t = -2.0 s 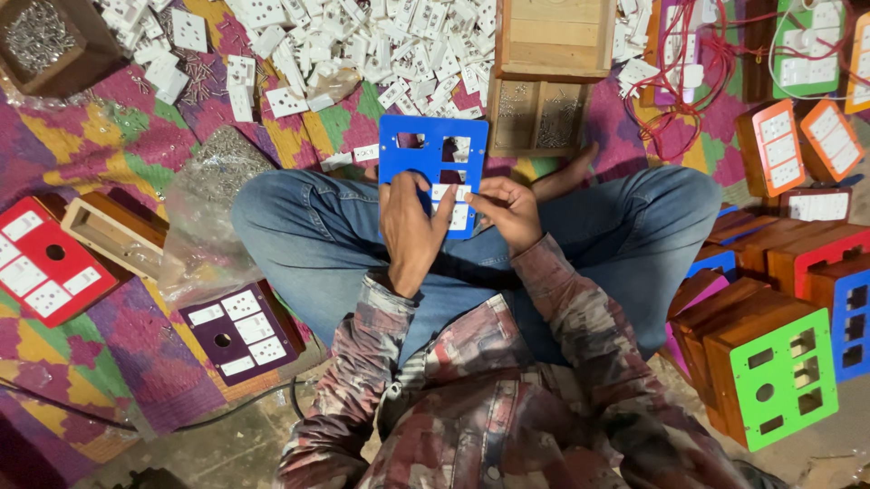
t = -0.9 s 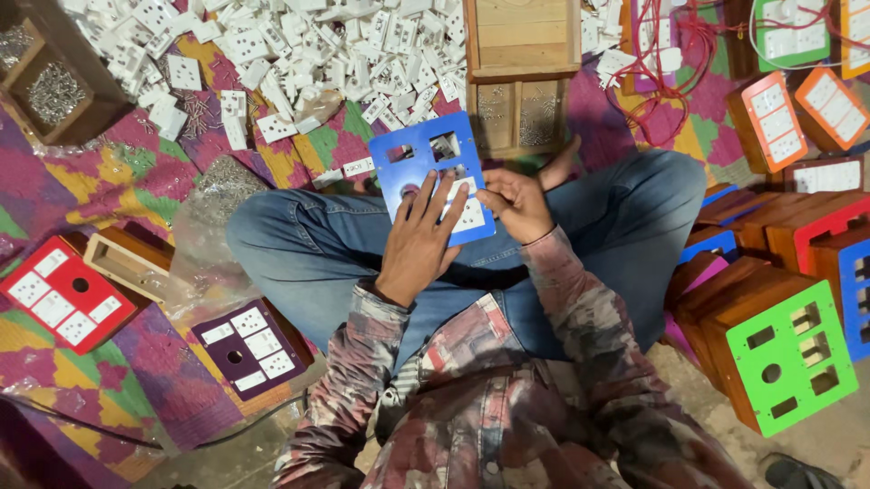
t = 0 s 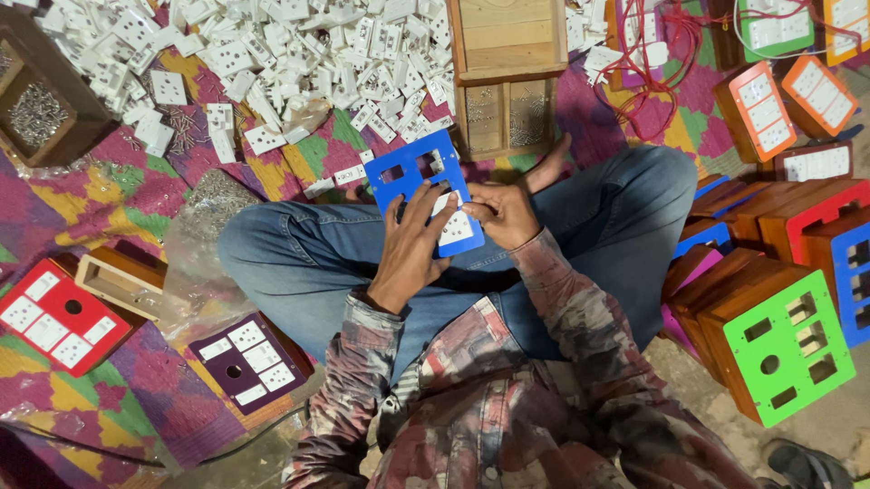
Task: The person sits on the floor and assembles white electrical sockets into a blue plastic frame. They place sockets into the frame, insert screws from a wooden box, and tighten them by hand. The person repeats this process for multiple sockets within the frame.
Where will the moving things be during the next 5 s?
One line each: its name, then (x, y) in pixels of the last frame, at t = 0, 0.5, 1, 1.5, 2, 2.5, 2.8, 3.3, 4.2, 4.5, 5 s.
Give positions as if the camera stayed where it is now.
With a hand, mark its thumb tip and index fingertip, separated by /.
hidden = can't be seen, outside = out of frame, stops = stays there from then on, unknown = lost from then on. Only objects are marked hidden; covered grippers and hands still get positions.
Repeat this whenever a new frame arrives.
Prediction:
blue plastic switchboard frame: (423, 192) (420, 194) (382, 181) (398, 205) (412, 212) (441, 218) (443, 221) (443, 222) (445, 227) (450, 223) (451, 206)
left hand: (445, 260)/(455, 198) (452, 263)/(454, 203) (407, 215)/(373, 166) (340, 206)/(372, 178) (359, 204)/(393, 183) (432, 222)/(437, 187) (430, 223)/(440, 189) (435, 227)/(444, 190) (436, 232)/(448, 195) (440, 233)/(451, 193) (446, 243)/(448, 187)
right hand: (462, 206)/(452, 189) (465, 202)/(454, 187) (500, 126)/(503, 118) (493, 110)/(488, 96) (490, 122)/(496, 118) (465, 200)/(468, 192) (468, 197)/(469, 184) (470, 197)/(466, 185) (474, 203)/(473, 196) (475, 202)/(473, 195) (466, 199)/(466, 190)

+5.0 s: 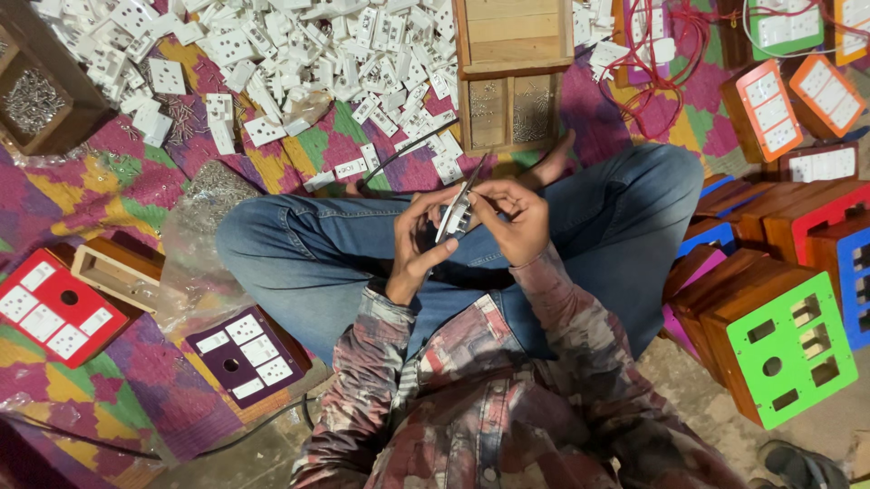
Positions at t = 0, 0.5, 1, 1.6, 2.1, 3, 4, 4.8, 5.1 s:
blue plastic switchboard frame: (458, 208) (461, 204) (463, 204) (462, 201) (464, 201) (449, 229) (442, 242) stops
left hand: (454, 246)/(456, 188) (459, 250)/(455, 188) (451, 252)/(457, 190) (454, 253)/(455, 189) (456, 254)/(456, 189) (399, 213)/(434, 198) (389, 212)/(425, 198) (390, 209)/(424, 197) (386, 212)/(422, 191)
right hand: (474, 200)/(474, 190) (472, 198)/(473, 192) (473, 201)/(475, 191) (474, 199)/(474, 192) (475, 197)/(475, 193) (479, 189)/(469, 178) (466, 213)/(460, 199) (467, 221)/(462, 210) (466, 223)/(456, 199)

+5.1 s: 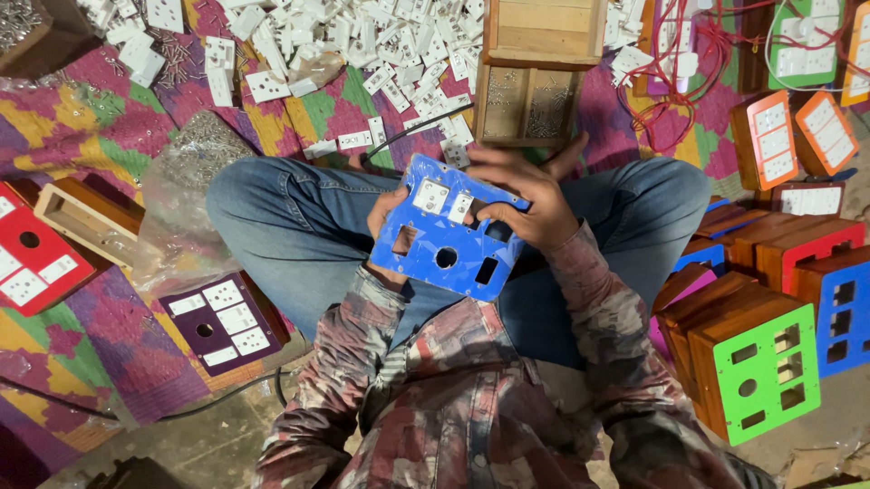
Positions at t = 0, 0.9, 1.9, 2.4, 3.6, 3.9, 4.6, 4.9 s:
blue plastic switchboard frame: (449, 228) (447, 226) (483, 163) (493, 181) (362, 148) (366, 145) (381, 130) (390, 127)
narrow white switch module: hidden hidden hidden hidden hidden hidden (446, 161) (432, 172)
left hand: (401, 190)/(439, 175) (399, 191)/(446, 179) (476, 231)/(464, 163) (378, 163)/(391, 157) (347, 182)/(349, 156) (358, 178)/(356, 152) (389, 169)/(378, 142) (390, 167)/(384, 141)
right hand: (483, 213)/(477, 188) (479, 210)/(475, 189) (541, 183)/(546, 152) (566, 170)/(558, 149) (423, 70)/(430, 69) (440, 70)/(452, 65) (458, 175)/(455, 162) (447, 176)/(444, 153)

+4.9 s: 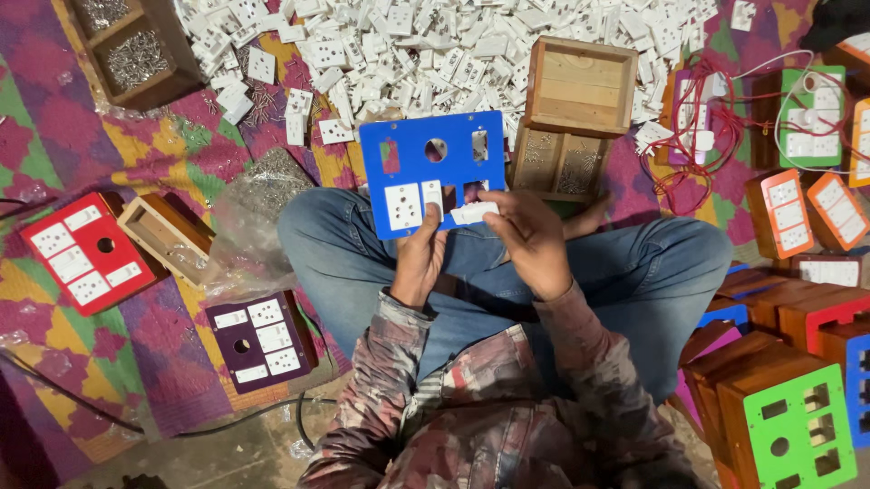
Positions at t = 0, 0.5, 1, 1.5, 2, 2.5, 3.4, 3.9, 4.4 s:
blue plastic switchboard frame: (434, 173) (453, 179) (441, 184) (441, 187) (445, 186) (449, 185) stops
narrow white switch module: (474, 213) (458, 212) (447, 212) (444, 213) (447, 214) (452, 214) (458, 220) stops
left hand: (430, 208)/(426, 185) (440, 212)/(438, 188) (445, 218)/(425, 187) (444, 218)/(421, 185) (446, 217)/(432, 191) (452, 219)/(435, 189) (463, 223)/(455, 197) stops
right hand: (488, 218)/(486, 197) (467, 203)/(468, 195) (544, 174)/(556, 168) (562, 170)/(575, 160) (568, 160)/(566, 158) (572, 173)/(576, 165) (468, 206)/(473, 202) (473, 213)/(506, 139) (479, 204)/(498, 144)

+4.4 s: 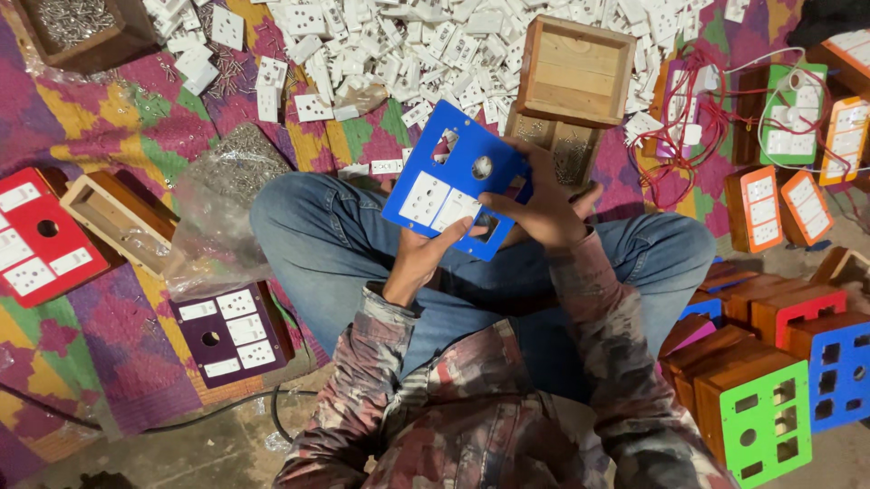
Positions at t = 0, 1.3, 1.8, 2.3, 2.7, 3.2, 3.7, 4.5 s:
blue plastic switchboard frame: (459, 181) (492, 191) (464, 188) (448, 200) (445, 206) (441, 202) (445, 205) (450, 204)
narrow white switch module: (464, 216) (484, 223) (458, 225) (437, 226) stops
left hand: (466, 224)/(462, 200) (500, 223)/(485, 179) (459, 225)/(452, 194) (441, 227)/(433, 195) (435, 233)/(427, 198) (437, 227)/(431, 193) (441, 229)/(435, 196) (445, 230)/(440, 199)
right hand: (485, 205)/(508, 143) (507, 210)/(539, 168) (489, 217)/(526, 178) (464, 221)/(518, 182) (461, 226)/(516, 182) (463, 226)/(513, 183) (468, 231)/(516, 189) (474, 229)/(518, 183)

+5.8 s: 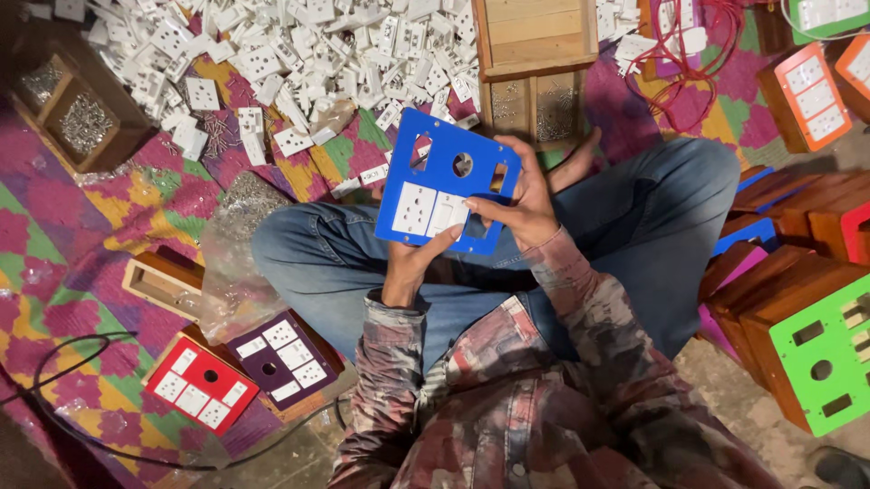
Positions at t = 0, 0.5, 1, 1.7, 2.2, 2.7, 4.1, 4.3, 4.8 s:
blue plastic switchboard frame: (447, 182) (447, 187) (449, 189) (481, 165) (480, 185) (486, 199) (424, 165) (435, 165) (456, 165)
narrow white switch module: (457, 220) (458, 222) (454, 222) (474, 188) (485, 214) (490, 223) (411, 165) (422, 164) (447, 163)
left hand: (457, 233)/(443, 201) (459, 237)/(444, 204) (459, 237)/(447, 205) (454, 205)/(380, 177) (467, 244)/(486, 193) (483, 259)/(483, 203) (387, 193)/(409, 167) (398, 186)/(422, 163) (427, 183)/(442, 160)
right hand: (471, 205)/(496, 138) (466, 209)/(493, 145) (464, 214)/(495, 149) (513, 169)/(546, 124) (520, 165)/(539, 123) (544, 147)/(526, 128) (528, 93)/(541, 87) (509, 111)/(514, 103) (469, 172)/(469, 156)

